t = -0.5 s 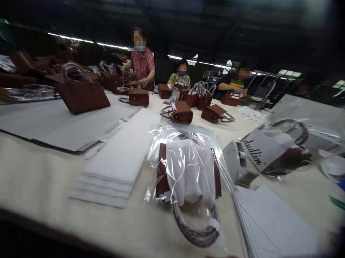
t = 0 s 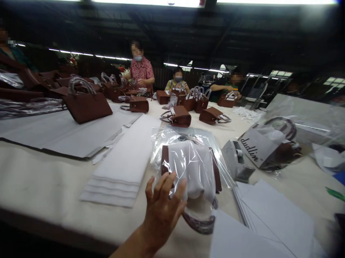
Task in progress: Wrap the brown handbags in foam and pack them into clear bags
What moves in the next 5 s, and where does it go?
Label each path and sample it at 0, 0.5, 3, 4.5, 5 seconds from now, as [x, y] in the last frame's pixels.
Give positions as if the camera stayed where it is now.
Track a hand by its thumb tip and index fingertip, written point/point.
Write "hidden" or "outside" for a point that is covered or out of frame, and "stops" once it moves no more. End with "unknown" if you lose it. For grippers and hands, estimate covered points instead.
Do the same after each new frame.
foam-wrapped brown handbag in a clear bag: [190, 174] [187, 168] [191, 163] [191, 159] [185, 183]
white cardboard insert: hidden [201, 174] [206, 152] hidden hidden
grey-backed cardboard insert: hidden hidden outside [207, 182] [210, 190]
left hand: [183, 198]/[186, 187] [180, 178]/[184, 181] [200, 190]/[198, 187] [232, 132]/[219, 139] [182, 142]/[173, 137]

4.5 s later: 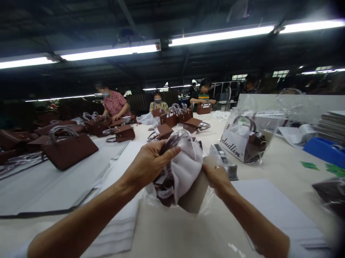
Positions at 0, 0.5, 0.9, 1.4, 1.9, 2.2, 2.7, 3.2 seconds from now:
foam-wrapped brown handbag in a clear bag: [177, 174] [175, 203] [177, 201] [187, 201] [183, 225] [180, 202] [192, 196] [190, 202]
white cardboard insert: hidden hidden hidden [155, 184] [158, 214] [157, 213] [175, 204] [176, 208]
grey-backed cardboard insert: [196, 192] [199, 200] [201, 201] hidden hidden hidden hidden hidden
left hand: [181, 150]/[179, 155] [157, 164]/[153, 160] [161, 164]/[161, 175] [154, 133]/[151, 146] [157, 168]/[158, 178] [158, 168]/[157, 180] [156, 156]/[163, 161] [155, 156]/[161, 162]
right hand: [200, 165]/[203, 171] [195, 177]/[198, 177] [196, 170]/[196, 172] [192, 117]/[191, 125] [188, 140]/[190, 143] [172, 162]/[184, 169] [173, 146]/[178, 150] [176, 160]/[174, 160]

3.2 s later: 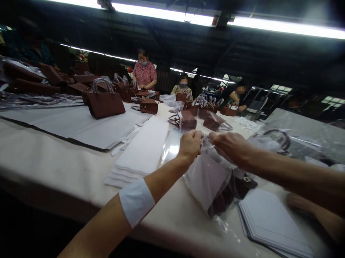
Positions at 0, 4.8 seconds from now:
foam-wrapped brown handbag in a clear bag: [222, 179] [236, 138]

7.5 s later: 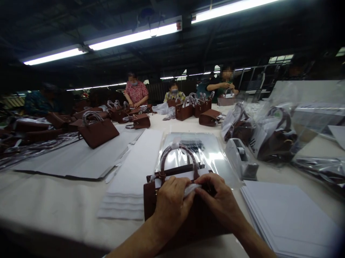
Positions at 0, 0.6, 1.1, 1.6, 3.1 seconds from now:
right hand: [199, 188]/[200, 185] [267, 161]/[268, 164] [257, 158]/[258, 164] [227, 182]/[228, 192] [198, 198]/[197, 187]

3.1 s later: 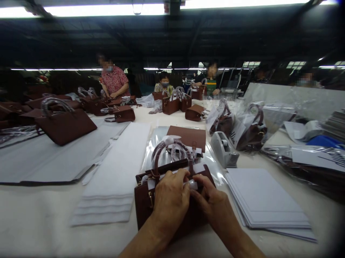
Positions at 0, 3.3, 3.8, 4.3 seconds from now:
brown handbag with wrapped handles: [172, 203] hidden [115, 196] [55, 231]
white foam sheet: [116, 161] [116, 161] [132, 160] [88, 142]

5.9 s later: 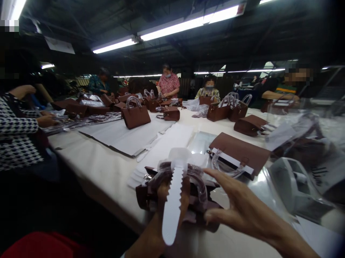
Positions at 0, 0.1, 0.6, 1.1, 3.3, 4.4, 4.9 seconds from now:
brown handbag with wrapped handles: [175, 193] [176, 193] [183, 191] [184, 194] [212, 201] [203, 212] hidden
white foam sheet: [190, 214] [190, 213] [196, 189] [183, 205] [178, 220] [199, 210] hidden
white serrated plastic tie: [175, 192] [178, 188] [197, 151] [196, 153] hidden hidden hidden
left hand: [186, 179]/[185, 174] [186, 176]/[184, 170] [192, 205]/[204, 201] outside [250, 169]/[239, 172] [232, 247]/[239, 238] unknown
right hand: [204, 200]/[202, 167] [201, 210]/[201, 175] [203, 182]/[205, 180] [202, 179]/[202, 168] [231, 233]/[219, 223] [272, 223]/[267, 213] outside

